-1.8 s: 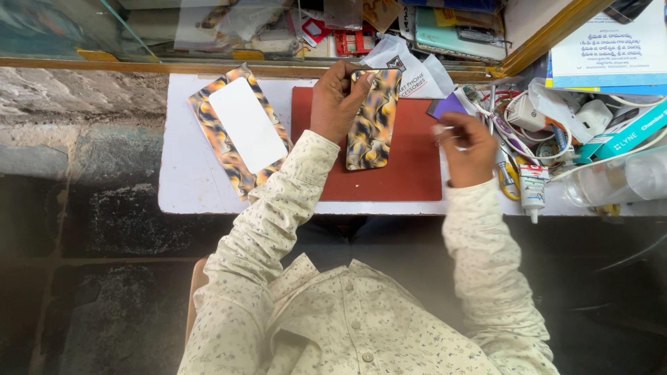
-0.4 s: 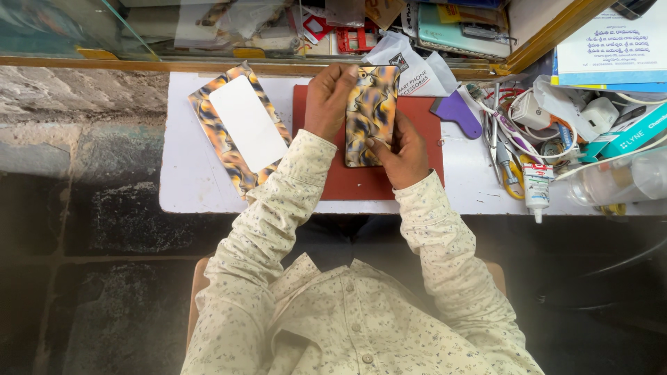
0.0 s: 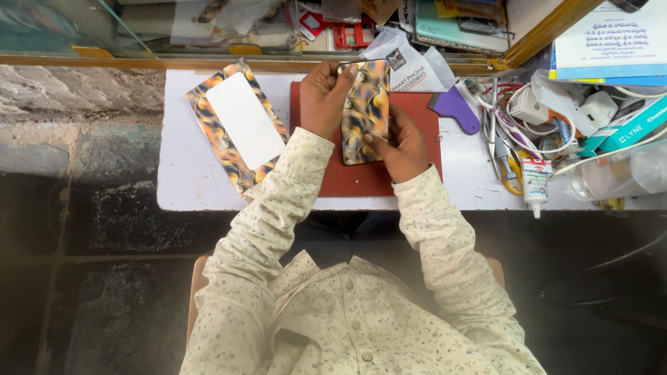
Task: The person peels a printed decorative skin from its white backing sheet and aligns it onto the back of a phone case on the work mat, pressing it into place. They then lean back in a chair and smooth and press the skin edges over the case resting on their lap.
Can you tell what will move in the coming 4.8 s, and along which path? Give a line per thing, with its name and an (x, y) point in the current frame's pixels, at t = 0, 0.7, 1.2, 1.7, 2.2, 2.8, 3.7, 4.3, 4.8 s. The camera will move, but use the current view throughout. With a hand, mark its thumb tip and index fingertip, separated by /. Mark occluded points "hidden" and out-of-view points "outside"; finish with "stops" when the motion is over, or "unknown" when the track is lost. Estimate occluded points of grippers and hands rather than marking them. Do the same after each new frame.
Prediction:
phone with orange-black patterned back: (365, 111) (372, 149) (370, 150) (363, 157) stops
orange-black patterned skin with cutout: (214, 135) (214, 135) (226, 139) (243, 191) (252, 206) (266, 205) (280, 201) (261, 210) (258, 197)
white backing sheet: (245, 122) (245, 122) (253, 122) (278, 169) (289, 184) (303, 185) (277, 187) (240, 193) (254, 198)
left hand: (354, 64)/(354, 73) (336, 160)/(326, 144) (209, 102)/(166, 86) (223, 136)/(229, 131) (221, 157)/(228, 154) (220, 153)/(234, 153) (264, 178)/(262, 171) (219, 186)/(230, 189) (226, 184)/(245, 179)
right hand: (368, 139)/(377, 104) (388, 144)/(389, 125) (396, 160)/(400, 144) (296, 229)/(303, 149) (342, 161)/(341, 124) (324, 168)/(327, 130) (299, 189)/(293, 162) (289, 216)/(250, 192) (273, 214)/(263, 179)

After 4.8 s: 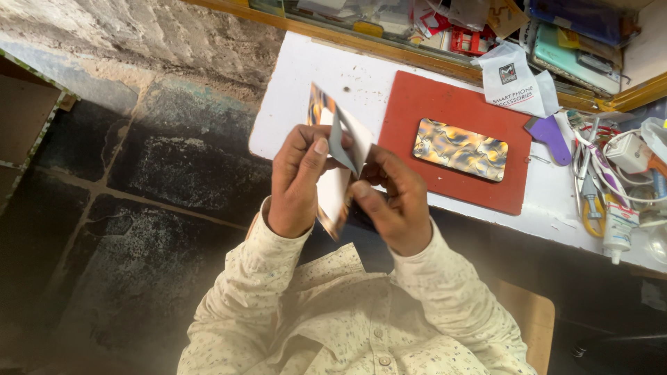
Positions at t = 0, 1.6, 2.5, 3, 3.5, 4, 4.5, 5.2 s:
orange-black patterned skin with cutout: (340, 167) (355, 135) (350, 228) (342, 225) (363, 228) (404, 204) (406, 173) (409, 214)
white backing sheet: (346, 161) hidden (597, 188) stops
left hand: (318, 144)/(335, 145) (347, 125)/(357, 120) (380, 96)/(380, 91) (341, 228)/(327, 213) (353, 249)/(352, 213) (413, 168)/(412, 168) (413, 107)/(410, 111) (437, 136)/(434, 136)

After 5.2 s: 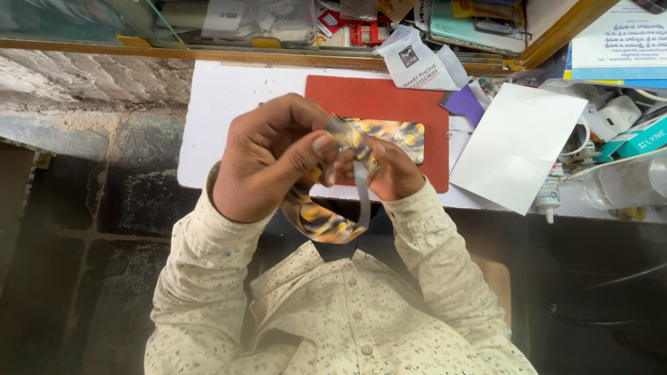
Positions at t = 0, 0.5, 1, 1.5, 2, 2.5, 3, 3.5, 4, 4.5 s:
orange-black patterned skin with cutout: (328, 214) (380, 188) (385, 181) stops
left hand: (323, 139)/(327, 137) (321, 125)/(326, 134) (339, 130)/(333, 132) (335, 130)/(330, 132) (335, 130)/(329, 133) (332, 130)/(328, 136) (334, 130)/(328, 136) (354, 146)/(329, 137) (357, 142)/(332, 131) (355, 135)/(345, 105)
right hand: (384, 148)/(343, 144) (476, 166)/(478, 150) (447, 134)/(449, 123) (445, 133)/(448, 123) (441, 136)/(444, 124) (439, 136)/(441, 125) (441, 136)/(444, 126) (437, 142)/(441, 127) (426, 148)/(435, 127) (443, 140)/(449, 128)

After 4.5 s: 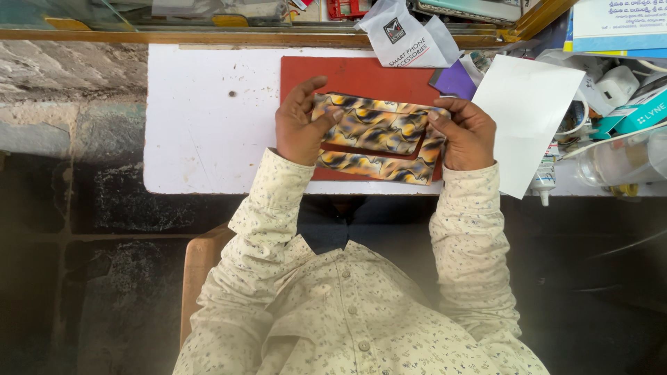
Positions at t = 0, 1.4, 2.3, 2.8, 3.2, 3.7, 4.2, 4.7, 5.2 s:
left hand: (337, 115)/(324, 82) (329, 95)/(326, 90) (324, 92)/(324, 92) (320, 91)/(321, 91) (319, 92)/(321, 93) (318, 94)/(320, 97) (320, 95)/(321, 96) stops
right hand: (431, 116)/(437, 102) (439, 101)/(447, 98) (437, 100)/(443, 95) (433, 98)/(438, 93) (436, 99)/(440, 94) (436, 100)/(439, 97) (436, 101)/(440, 96) (435, 101)/(439, 97) (431, 102)/(437, 98)

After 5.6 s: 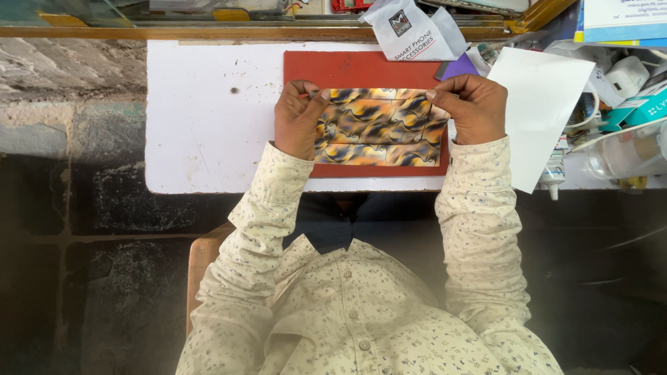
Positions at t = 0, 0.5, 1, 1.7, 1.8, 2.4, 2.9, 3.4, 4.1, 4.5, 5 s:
left hand: (325, 93)/(317, 90) (325, 93)/(317, 91) (326, 95)/(315, 90) (323, 96)/(316, 92) (323, 94)/(317, 91) (324, 92)/(319, 91) (324, 93)/(320, 92) (324, 95)/(320, 93) (323, 98)/(316, 96) (322, 108)/(312, 96) (330, 103)/(323, 93)
right hand: (430, 94)/(437, 92) (431, 94)/(436, 91) (427, 92)/(441, 86) (424, 96)/(427, 94) (424, 96)/(427, 95) (424, 96)/(427, 95) (424, 96)/(428, 96) (424, 96)/(428, 95) (422, 101)/(427, 99) (425, 110)/(434, 102) (426, 111)/(433, 103)

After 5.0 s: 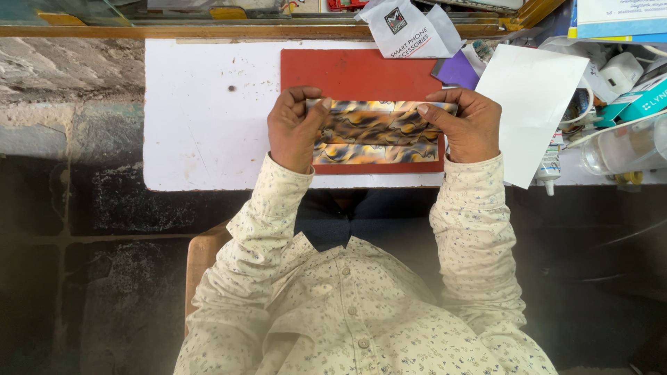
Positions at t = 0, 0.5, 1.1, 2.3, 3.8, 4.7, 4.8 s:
phone with orange-black patterned back: (374, 126) (371, 115) (367, 91) (370, 76) (348, 101) (347, 104) (352, 104)
orange-black patterned skin with cutout: (375, 153) (374, 152) (372, 124) (360, 125) (355, 136) stops
left hand: (326, 103)/(319, 93) (328, 99)/(309, 70) (308, 87)/(287, 74) (307, 86)/(276, 80) (293, 94)/(265, 84) (293, 95)/(264, 83) (299, 95)/(269, 79)
right hand: (422, 109)/(430, 101) (423, 90)/(435, 69) (417, 132)/(433, 110) (381, 127)/(373, 107) (410, 97)/(413, 87) (420, 102)/(410, 83) (427, 96)/(413, 77)

